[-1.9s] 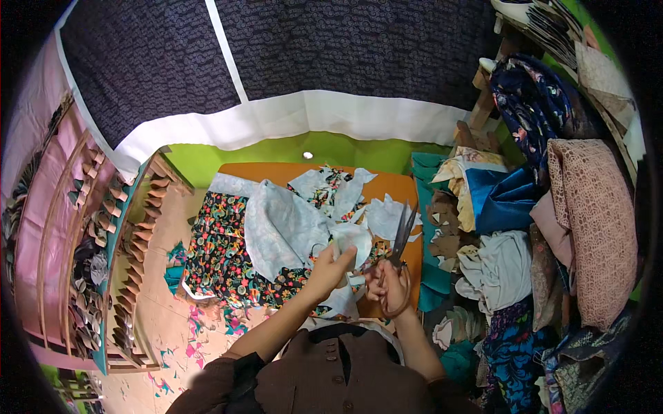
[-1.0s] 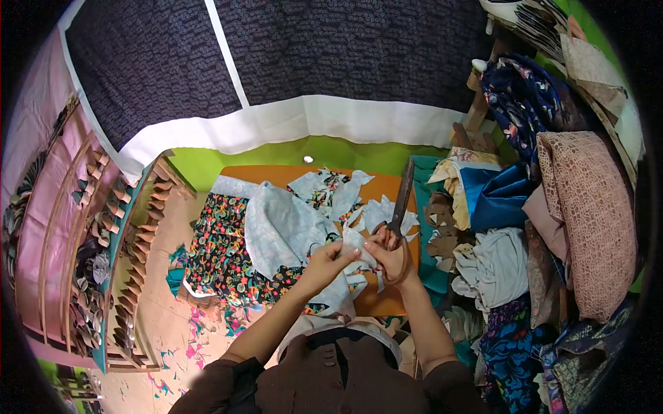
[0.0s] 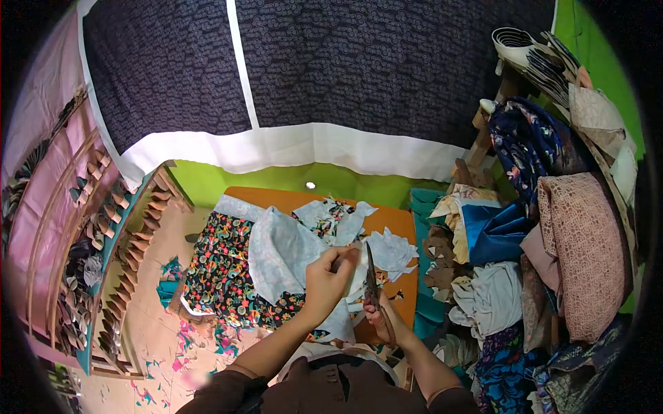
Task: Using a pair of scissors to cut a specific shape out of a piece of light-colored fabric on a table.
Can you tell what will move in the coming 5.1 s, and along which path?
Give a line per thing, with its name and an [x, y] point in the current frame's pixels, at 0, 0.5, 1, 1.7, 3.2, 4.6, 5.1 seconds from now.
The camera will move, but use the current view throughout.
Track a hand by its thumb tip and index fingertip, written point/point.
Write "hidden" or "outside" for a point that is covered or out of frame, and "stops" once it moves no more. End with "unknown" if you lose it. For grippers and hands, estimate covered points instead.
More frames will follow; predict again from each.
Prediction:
small light-colored fabric piece: [354, 268] [348, 264] [333, 265] [346, 263] [353, 262] [358, 270] [359, 270]
left hand: [352, 256]/[347, 259] [340, 255]/[332, 273] [329, 259]/[319, 275] [341, 254]/[330, 272] [362, 271]/[349, 261] [367, 281]/[358, 276] [365, 274]/[358, 277]
right hand: [371, 301]/[364, 300] [374, 305]/[364, 306] [376, 309]/[365, 311] [386, 299]/[369, 306] [391, 307]/[370, 313] [389, 316]/[375, 318] [392, 312]/[369, 321]

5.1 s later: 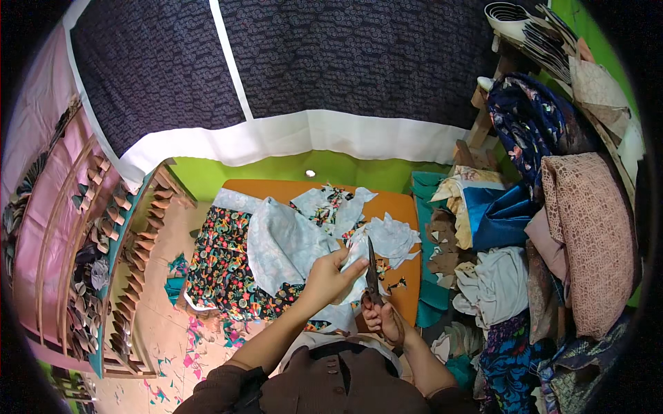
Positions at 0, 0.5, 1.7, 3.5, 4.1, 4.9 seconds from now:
large metal scissors: [373, 288] [376, 289] [380, 290] [368, 273] [361, 261] [369, 251]
small light-colored fabric piece: [356, 259] [357, 259] [361, 262] [348, 252] [341, 246] [320, 240]
left hand: [362, 263]/[355, 266] [361, 264]/[354, 268] [368, 266]/[357, 273] [352, 245]/[350, 250] [347, 234]/[345, 238] [329, 230]/[325, 237]
right hand: [390, 303]/[368, 311] [399, 301]/[369, 313] [398, 305]/[373, 314] [370, 290]/[364, 293] [369, 270]/[359, 279] [367, 261]/[363, 276]

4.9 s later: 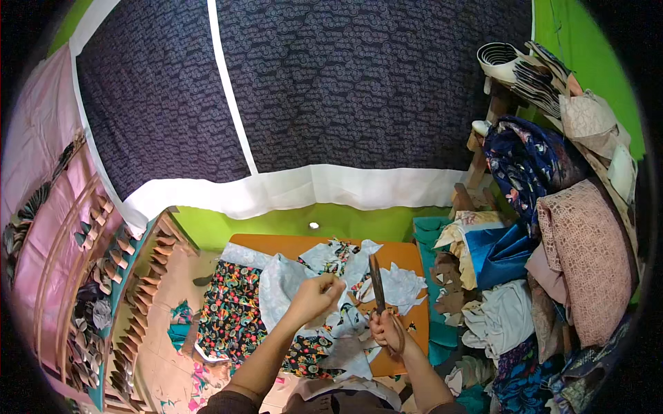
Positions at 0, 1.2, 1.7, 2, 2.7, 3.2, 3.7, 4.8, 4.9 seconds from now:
large metal scissors: [380, 302] [362, 299] [363, 285] [353, 317] [364, 338] [376, 338] [377, 339] [375, 355] [374, 355]
small light-colored fabric piece: [335, 296] [322, 308] [325, 308] [311, 287] [327, 292] [341, 298] [340, 298] [343, 327] [343, 327]
left hand: [343, 286]/[338, 292] [317, 314]/[316, 313] [319, 304]/[322, 308] [317, 295]/[317, 286] [342, 309]/[334, 300] [359, 317]/[348, 308] [360, 318]/[348, 308] [360, 344]/[346, 335] [359, 345]/[345, 333]
right hand: [380, 311]/[376, 325] [340, 299]/[350, 301] [354, 287]/[352, 299] [348, 325]/[342, 329] [360, 348]/[357, 352] [381, 350]/[372, 348] [387, 352]/[380, 356] [384, 360]/[378, 374] [384, 361]/[379, 374]

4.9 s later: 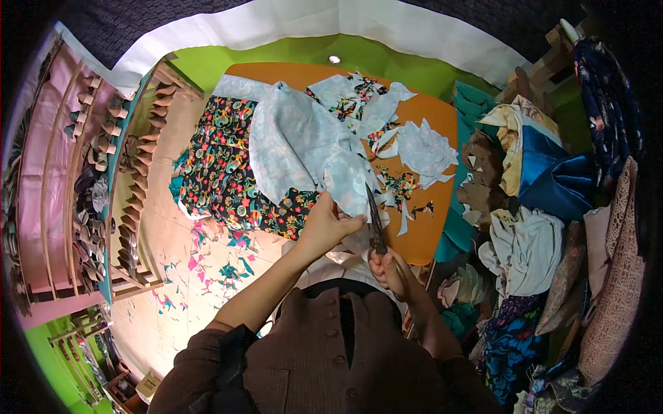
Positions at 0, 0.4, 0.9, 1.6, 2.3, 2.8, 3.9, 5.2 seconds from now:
small light-colored fabric piece: [347, 188] [350, 196] [351, 198] [345, 202] [349, 213] [347, 212] [361, 201] [361, 211]
left hand: [363, 219]/[349, 197] [358, 228]/[350, 191] [365, 215]/[359, 212] [360, 223]/[338, 228] [356, 237]/[333, 234] [346, 241]/[342, 236] [369, 217]/[358, 210] [366, 220]/[346, 227]

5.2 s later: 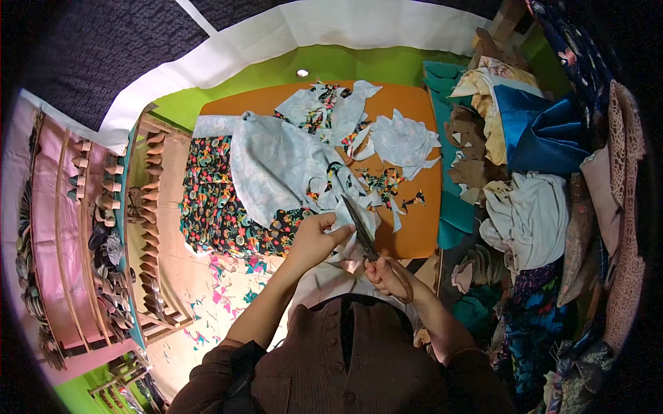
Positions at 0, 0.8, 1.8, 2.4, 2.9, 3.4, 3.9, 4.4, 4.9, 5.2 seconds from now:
small light-colored fabric piece: [344, 219] [352, 213] [347, 205] [344, 209] [350, 213] [352, 209] [344, 212] [339, 216] [335, 220] [333, 224]
left hand: [350, 227]/[333, 238] [355, 220]/[351, 219] [351, 213]/[349, 216] [349, 218]/[338, 224] [353, 224]/[342, 227] [348, 216]/[345, 225] [350, 220]/[338, 221] [348, 227]/[336, 230] [337, 230]/[332, 231] [335, 229]/[329, 226]
right hand: [382, 261]/[375, 274] [378, 259]/[371, 262] [389, 253]/[375, 269] [383, 261]/[374, 268] [385, 259]/[374, 274] [380, 258]/[372, 257] [378, 258]/[364, 260] [375, 261]/[359, 270] stops

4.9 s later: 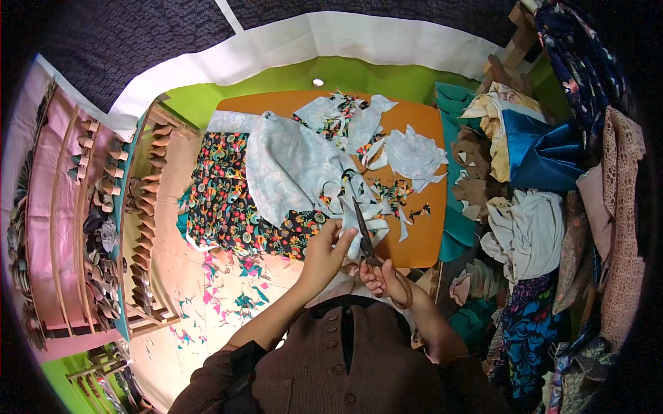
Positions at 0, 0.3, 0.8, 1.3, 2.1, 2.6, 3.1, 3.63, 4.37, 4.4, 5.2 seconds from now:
large metal scissors: [368, 248] [366, 248] [370, 244] [375, 243] [379, 247] [383, 244] [381, 246] [380, 245] [375, 244] stops
small light-colored fabric piece: [350, 223] [348, 226] [353, 218] [351, 208] [357, 210] [364, 214] [363, 216] [360, 212] [347, 204] stops
left hand: [352, 231]/[346, 232] [350, 230]/[343, 228] [358, 225]/[348, 222] [361, 222]/[346, 234] [362, 219]/[358, 219] [368, 220]/[364, 219] [368, 221]/[362, 222] [366, 226]/[353, 234] [360, 218]/[344, 230] stops
right hand: [389, 259]/[363, 274] [388, 258]/[365, 277] [392, 256]/[365, 276] [389, 259]/[368, 264] [393, 263]/[375, 262] [399, 263]/[381, 271] [395, 261]/[381, 274] [400, 255]/[383, 277] [392, 260]/[375, 270] [392, 260]/[374, 273] [393, 262]/[376, 280]

